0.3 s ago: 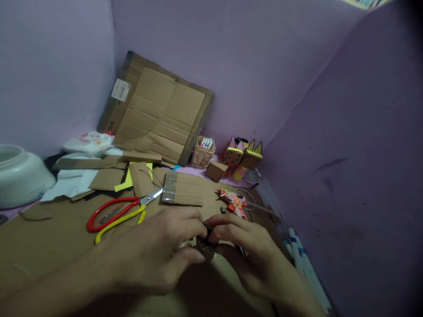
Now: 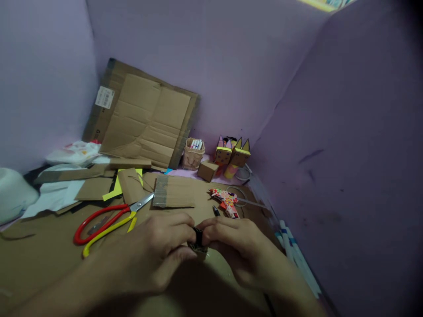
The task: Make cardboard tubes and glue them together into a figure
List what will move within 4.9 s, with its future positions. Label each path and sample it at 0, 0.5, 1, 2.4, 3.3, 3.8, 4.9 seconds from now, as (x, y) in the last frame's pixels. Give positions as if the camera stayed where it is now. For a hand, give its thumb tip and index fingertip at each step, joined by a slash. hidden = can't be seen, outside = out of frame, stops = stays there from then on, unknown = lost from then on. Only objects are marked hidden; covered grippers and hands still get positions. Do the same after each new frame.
brown cardboard tube: (200, 244) (199, 245) (199, 245) (201, 226) (190, 236) (185, 221) (198, 255)
left hand: (189, 249)/(199, 257) (190, 251)/(200, 262) (189, 250)/(200, 260) (171, 233)/(179, 227) (180, 243)/(181, 239) (173, 230)/(174, 223) (183, 235)/(177, 235)
right hand: (213, 247)/(200, 258) (215, 250)/(205, 266) unknown

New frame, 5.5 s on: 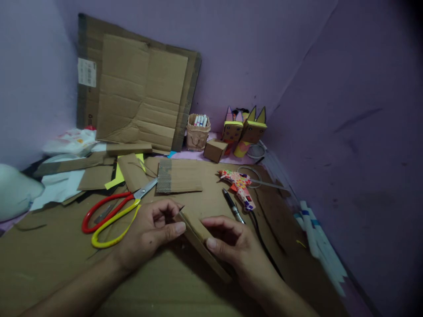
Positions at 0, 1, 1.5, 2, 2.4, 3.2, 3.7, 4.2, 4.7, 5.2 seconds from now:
brown cardboard tube: (202, 244) (205, 234) (206, 231) (202, 236) (210, 241) (196, 216) (198, 207) (215, 224) (213, 226) (200, 213)
left hand: (187, 226)/(177, 224) (182, 229)/(176, 229) (185, 231)/(183, 228) (182, 239)/(179, 241) (194, 249)/(209, 240) (179, 200)/(174, 200) (173, 206)/(172, 192) (193, 232)/(190, 205) (197, 236)/(198, 218) (181, 222)/(183, 211)
right hand: (203, 244)/(201, 226) (213, 255)/(203, 225) (220, 248)/(206, 226) (215, 254)/(206, 226) (208, 250)/(213, 222) (221, 242)/(216, 204) (223, 238)/(227, 221) (225, 241)/(224, 231) (224, 243)/(220, 228) (226, 241)/(231, 195)

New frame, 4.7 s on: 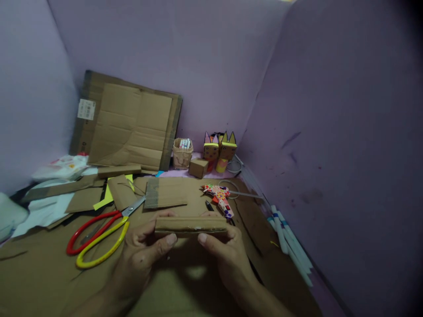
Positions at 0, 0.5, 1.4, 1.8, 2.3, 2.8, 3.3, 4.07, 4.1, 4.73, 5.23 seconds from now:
brown cardboard tube: (191, 226) (181, 218) (181, 254) (180, 253) (173, 250) (182, 223) (171, 249) (173, 271) (172, 272) (175, 257) (175, 229)
left hand: (177, 235)/(180, 223) (165, 226)/(167, 218) (171, 251)/(179, 251) (170, 259)/(180, 250) (163, 234)/(174, 228) (172, 216)/(174, 207) (176, 229)/(185, 220) (180, 253)/(193, 235) (180, 252)/(192, 235) (172, 227)/(177, 219) (169, 222)/(163, 229)
right hand: (199, 239)/(196, 228) (201, 236)/(207, 202) (193, 253)/(183, 249) (197, 257)/(182, 258) (190, 261)/(183, 242) (187, 227)/(186, 225) (207, 217)/(213, 240) (204, 223)/(209, 224) (204, 222)/(209, 223) (190, 233)/(193, 240) (194, 227)/(196, 231)

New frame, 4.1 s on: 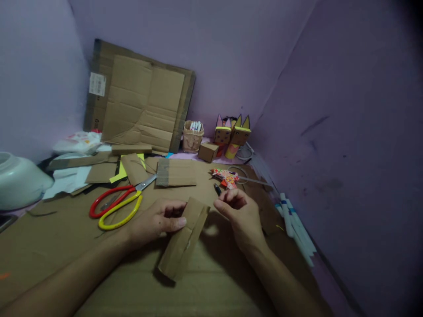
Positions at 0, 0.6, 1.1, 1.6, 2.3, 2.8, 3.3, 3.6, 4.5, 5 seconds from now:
brown cardboard tube: (184, 239) (186, 227) (187, 204) (195, 204) (193, 204) (189, 197) (199, 212) (204, 214) (193, 200) (194, 218)
left hand: (191, 223)/(202, 211) (184, 202)/(188, 196) (181, 197)/(174, 203) (190, 210)/(189, 208) (185, 203)/(184, 199) (174, 190)/(173, 190) (185, 203)/(194, 207) (187, 205)/(193, 212) (173, 188)/(173, 193) (186, 221)/(196, 204)
right hand: (215, 200)/(219, 201) (201, 208)/(203, 215) (205, 203)/(206, 207) (201, 213)/(200, 205) (205, 208)/(208, 209) (229, 194)/(226, 200) (195, 227)/(202, 194) (198, 226)/(202, 198) (222, 200)/(224, 197) (194, 234)/(192, 203)

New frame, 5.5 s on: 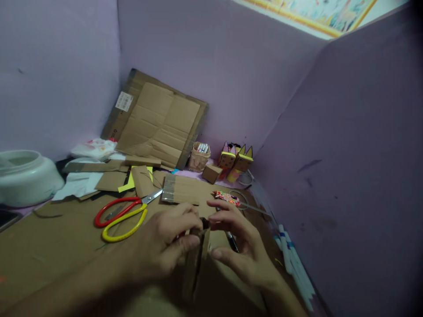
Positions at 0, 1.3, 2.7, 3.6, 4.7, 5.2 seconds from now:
brown cardboard tube: (196, 260) (183, 250) (185, 298) (187, 288) (197, 220) (193, 213)
left hand: (195, 236)/(200, 244) (187, 251)/(194, 226) (191, 290)/(173, 293) (195, 257)/(205, 240) (185, 226)/(194, 216) (185, 219)/(189, 210)
right hand: (210, 253)/(207, 220) (199, 273)/(214, 250) (192, 311)/(214, 298) (197, 269)/(207, 279) (216, 219)/(217, 233) (218, 218)/(223, 210)

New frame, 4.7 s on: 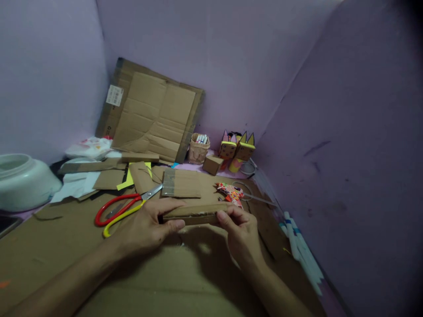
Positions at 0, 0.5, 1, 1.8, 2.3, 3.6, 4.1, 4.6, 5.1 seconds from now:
brown cardboard tube: (197, 214) (193, 207) (203, 220) (208, 224) (206, 234) (204, 208) (205, 205) (196, 203) (194, 213)
left hand: (185, 221)/(195, 210) (185, 213)/(190, 204) (197, 229)/(203, 209) (210, 240)/(203, 248) (189, 237)/(205, 227) (196, 219)/(193, 220) (192, 215)/(184, 216) (182, 208)/(172, 212) (177, 208)/(168, 213)
right hand: (217, 211)/(219, 225) (219, 210)/(224, 202) (199, 238)/(214, 194) (196, 237)/(199, 215) (199, 237)/(201, 217) (217, 223)/(224, 222) (224, 219)/(225, 216) (218, 205)/(217, 202) (218, 211)/(222, 215)

